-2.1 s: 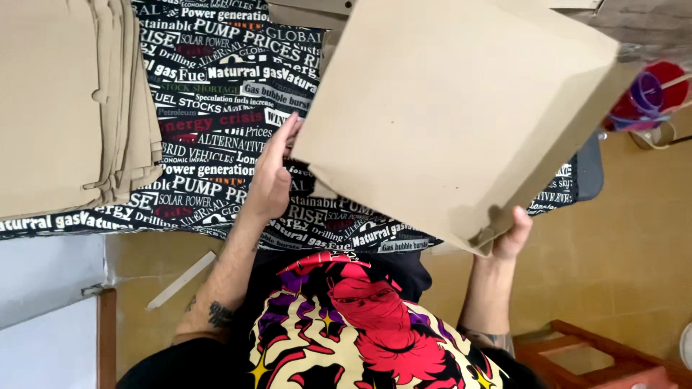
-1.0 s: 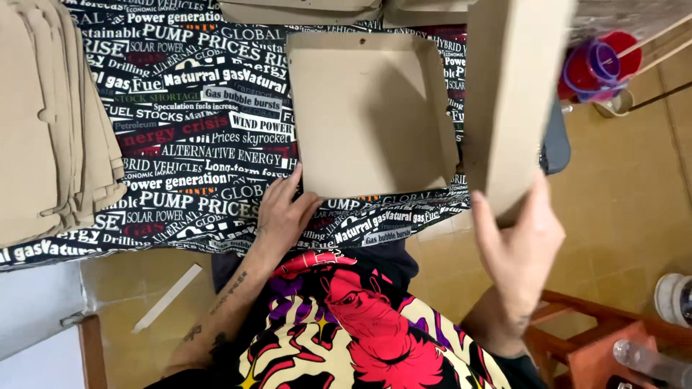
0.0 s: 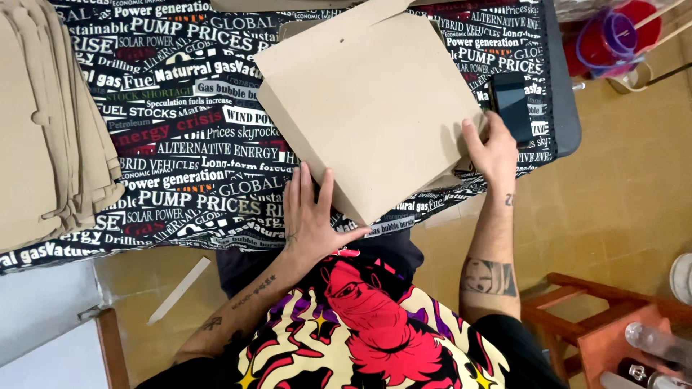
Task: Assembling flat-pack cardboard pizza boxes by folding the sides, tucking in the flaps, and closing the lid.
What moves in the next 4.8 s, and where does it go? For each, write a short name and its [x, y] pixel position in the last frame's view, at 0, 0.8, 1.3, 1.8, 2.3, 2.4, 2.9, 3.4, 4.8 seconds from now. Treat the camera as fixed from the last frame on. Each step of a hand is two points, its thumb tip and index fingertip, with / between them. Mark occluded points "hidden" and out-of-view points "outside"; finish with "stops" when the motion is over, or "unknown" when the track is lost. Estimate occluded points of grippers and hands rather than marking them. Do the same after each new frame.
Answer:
cardboard pizza box lid: [368, 113] [384, 109] [383, 101] [356, 108] [349, 109] [347, 111] [316, 130] [286, 138] [297, 170]
left hand: [366, 230]/[329, 170] [332, 205]/[320, 171] [328, 218]/[308, 179] [306, 209]/[281, 183] [312, 195]/[271, 168] [307, 192]/[265, 166] [224, 129]/[211, 113] [169, 82]/[161, 64] [165, 121]/[167, 128]
right hand: [461, 122]/[485, 113] [457, 167]/[469, 154] [445, 168]/[461, 144] [429, 165]/[447, 143] [431, 166]/[446, 140] [432, 166]/[447, 141] [411, 184]/[422, 153] [394, 195]/[406, 159] [413, 187]/[421, 152]

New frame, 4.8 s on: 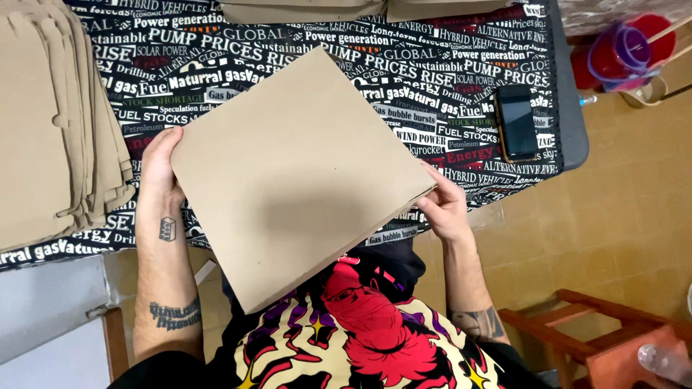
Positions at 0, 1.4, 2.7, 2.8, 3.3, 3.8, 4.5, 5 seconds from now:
cardboard pizza box lid: [303, 178] [305, 173] outside outside outside outside outside outside
left hand: [177, 129]/[179, 135] [175, 113]/[177, 119] outside outside outside outside stops
right hand: [416, 198]/[425, 164] [446, 183]/[439, 152] outside outside outside outside outside outside

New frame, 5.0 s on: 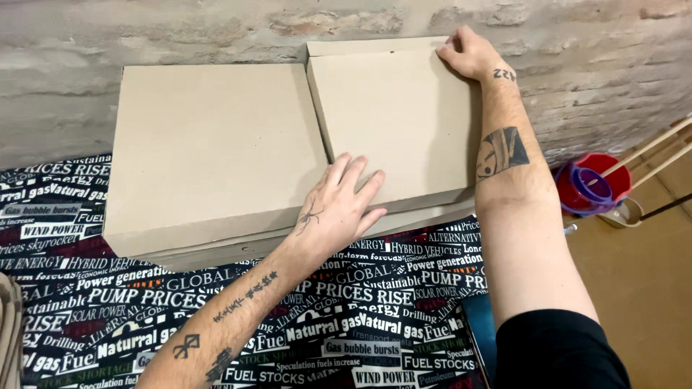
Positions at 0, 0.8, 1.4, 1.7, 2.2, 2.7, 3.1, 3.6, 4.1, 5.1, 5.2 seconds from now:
cardboard pizza box lid: [394, 124] [391, 123] [394, 124] [390, 118] [384, 140] [384, 140] [384, 140] [384, 140] [384, 140] hidden hidden
cardboard pizza box base: hidden hidden hidden [416, 201] [415, 224] stops
left hand: [386, 211]/[380, 175] [389, 209]/[377, 173] [387, 207]/[374, 169] [384, 200]/[371, 164] [378, 197]/[365, 154] outside outside outside outside outside outside
right hand: [440, 48]/[453, 45] [435, 34]/[450, 49] [457, 45]/[457, 51] [454, 48]/[450, 39] [519, 133]/[528, 104] [448, 350]/[482, 324] [479, 348]/[512, 325] [482, 377]/[535, 360] outside outside outside

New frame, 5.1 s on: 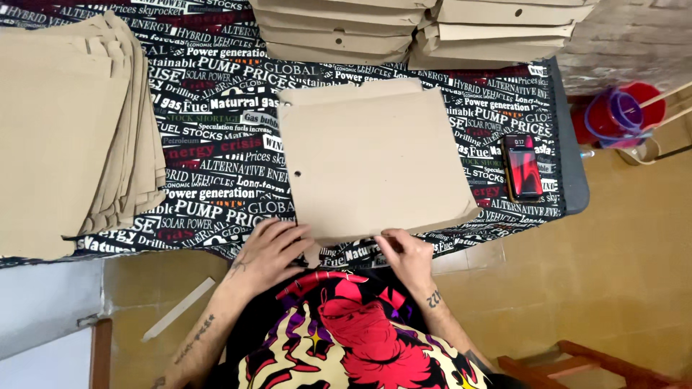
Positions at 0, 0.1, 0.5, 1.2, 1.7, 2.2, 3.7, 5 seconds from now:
cardboard pizza box base: [376, 162] [383, 155] [383, 149] [389, 149] [336, 156] [330, 152] [335, 148] [371, 149]
left hand: [303, 268]/[308, 242] [303, 254]/[310, 238] [297, 237]/[307, 222] [332, 229]/[331, 224] [237, 188]/[239, 187] [351, 267]/[356, 253] [364, 253]/[358, 256] [268, 193]/[275, 172]
right hand: [375, 239]/[381, 234] [377, 230]/[381, 226] [374, 226]/[377, 223] [366, 228]/[371, 226] [419, 230]/[413, 217] [375, 247]/[370, 242] [369, 224]/[367, 224] [438, 158]/[444, 144]

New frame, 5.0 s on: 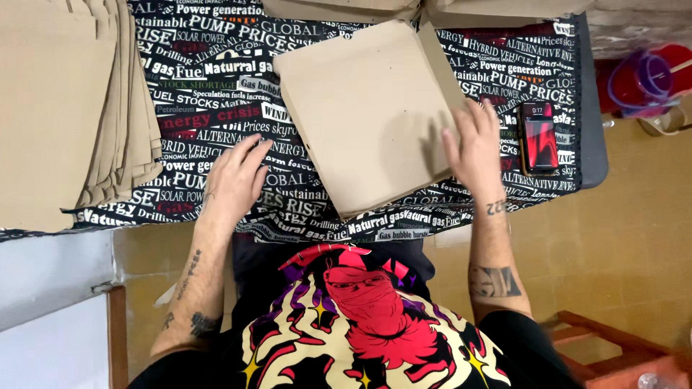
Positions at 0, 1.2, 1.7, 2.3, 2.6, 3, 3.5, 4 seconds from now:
cardboard pizza box base: [373, 117] [348, 120] [355, 116] [373, 114] [404, 109] [419, 107] [417, 112] [419, 103]
cardboard pizza box lid: [45, 108] [45, 108] [45, 108] [45, 108] [45, 108] outside outside [89, 167]
left hand: [265, 164]/[271, 142] [265, 213]/[270, 209] [294, 201]/[294, 200] [310, 196]/[309, 195] [297, 186]/[299, 169] [88, 159]/[65, 167] [156, 170]/[162, 170] [287, 160]/[279, 129]
right hand: [447, 127]/[454, 111] [405, 201]/[399, 193] [387, 203]/[377, 200] [402, 199]/[390, 195] [430, 194]/[420, 188] [430, 195]/[429, 184] [357, 203]/[351, 187] [289, 229]/[276, 199]

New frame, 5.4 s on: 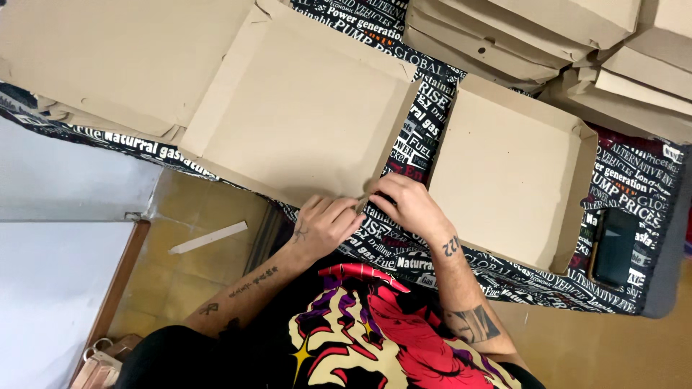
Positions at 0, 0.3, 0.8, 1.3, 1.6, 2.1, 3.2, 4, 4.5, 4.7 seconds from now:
cardboard pizza box base: [512, 175] [512, 175] [512, 175] [512, 175] [512, 175] [512, 175] [512, 175] [501, 173] [515, 181] [526, 183]
cardboard pizza box lid: [301, 108] [309, 106] [324, 121] [327, 90] [327, 95] [314, 132] [320, 136] [340, 144] [331, 143] [338, 148]
left hand: [363, 211]/[351, 217] [373, 213]/[352, 206] [270, 136]/[246, 123] [229, 86]/[199, 67] [238, 48]/[234, 56] [271, 67]/[278, 68] [267, 74]/[274, 66] [240, 154]/[228, 167] [230, 158]/[218, 140] [242, 153]/[226, 135]
right hand: [368, 198]/[367, 195] [370, 198]/[370, 196] [386, 197]/[392, 200] [383, 199]/[385, 201] [386, 196]/[399, 201] [316, 43]/[310, 17] [299, 42]/[279, 23] [523, 254]/[498, 268] [535, 264]/[540, 270] [557, 263]/[557, 266]

